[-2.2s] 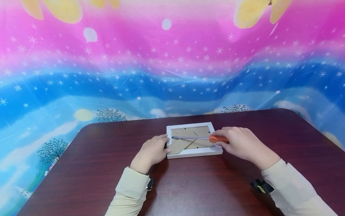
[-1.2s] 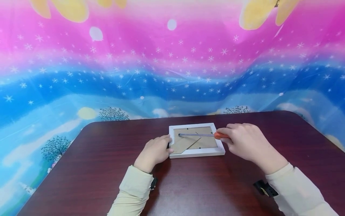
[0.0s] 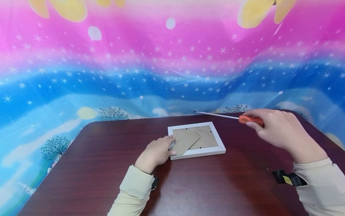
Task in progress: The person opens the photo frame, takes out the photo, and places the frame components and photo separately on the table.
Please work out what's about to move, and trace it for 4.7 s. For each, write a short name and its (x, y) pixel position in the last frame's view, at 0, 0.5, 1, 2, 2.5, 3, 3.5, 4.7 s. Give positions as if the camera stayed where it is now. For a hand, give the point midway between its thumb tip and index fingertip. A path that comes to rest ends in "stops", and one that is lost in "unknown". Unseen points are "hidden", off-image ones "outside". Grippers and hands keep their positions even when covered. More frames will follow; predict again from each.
white photo frame: (196, 140) (197, 141) (198, 141) (200, 145) (202, 145) (201, 146) (200, 146) (196, 142)
orange-handled screwdriver: (240, 119) (240, 119) (239, 119) (237, 121) (236, 121) (235, 122) (234, 122) (232, 124)
left hand: (178, 147) (183, 151) (191, 158) (194, 154) (182, 146) (183, 155) (182, 159) (188, 163)
right hand: (247, 120) (247, 119) (245, 121) (244, 121) (242, 122) (242, 123) (241, 123) (238, 125)

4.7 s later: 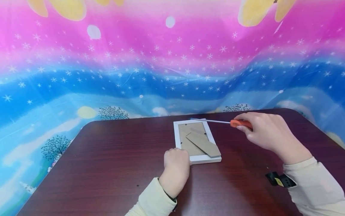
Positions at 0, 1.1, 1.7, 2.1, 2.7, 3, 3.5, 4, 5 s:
orange-handled screwdriver: (232, 123) (227, 132) (226, 137) (225, 139) (224, 137) (222, 134) (212, 130) (192, 135) (178, 131)
left hand: (188, 162) (185, 151) (185, 152) (184, 151) (185, 152) (185, 152) (185, 152) (185, 152) (182, 148)
right hand: (239, 125) (232, 132) (233, 139) (230, 140) (231, 137) (231, 132) (226, 133) (211, 134) (176, 143)

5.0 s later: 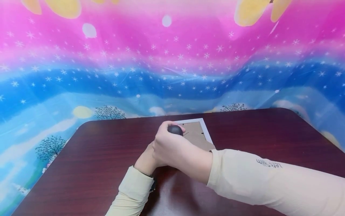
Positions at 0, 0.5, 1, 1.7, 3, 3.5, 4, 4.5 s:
white photo frame: (195, 137) (189, 154) (193, 140) stops
orange-handled screwdriver: (175, 130) (195, 114) (203, 130) (218, 136) (234, 116) (247, 110) (252, 108) (248, 109)
left hand: (179, 148) (183, 154) stops
right hand: (172, 142) (188, 133) (216, 132) (225, 137) (241, 117) (254, 112) (255, 111) (252, 111)

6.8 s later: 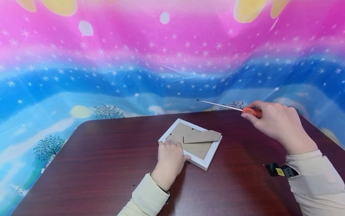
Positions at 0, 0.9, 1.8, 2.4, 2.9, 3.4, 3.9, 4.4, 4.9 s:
orange-handled screwdriver: (243, 110) (242, 111) (239, 113) (238, 114) (236, 114) (228, 120) (222, 129) (219, 134) (217, 135)
left hand: (184, 153) (175, 143) (176, 153) (181, 156) (177, 152) (176, 148) stops
right hand: (248, 112) (246, 113) (243, 115) (241, 116) (240, 117) (232, 122) (225, 132) (224, 135) (221, 136)

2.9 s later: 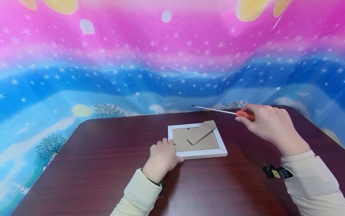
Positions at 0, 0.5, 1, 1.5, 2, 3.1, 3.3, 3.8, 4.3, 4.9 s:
orange-handled screwdriver: (238, 114) (230, 119) (223, 129) (220, 134) (218, 135) (215, 134) (210, 132) (197, 131) (181, 136) (175, 108)
right hand: (242, 117) (233, 121) (227, 131) (225, 135) (222, 136) (223, 135) (220, 133) (214, 129) (191, 129) (173, 130)

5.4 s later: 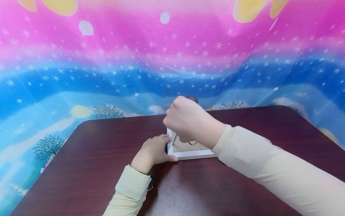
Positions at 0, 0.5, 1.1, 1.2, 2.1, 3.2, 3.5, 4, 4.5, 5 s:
orange-handled screwdriver: (176, 137) (188, 129) (208, 128) (210, 130) (214, 134) (219, 126) stops
left hand: (177, 149) (177, 149) (176, 149) (176, 149) (176, 149) (177, 156) (180, 158) (175, 148) (173, 145) (175, 149)
right hand: (184, 126) (201, 125) (217, 131) (218, 132) (218, 135) (222, 127) stops

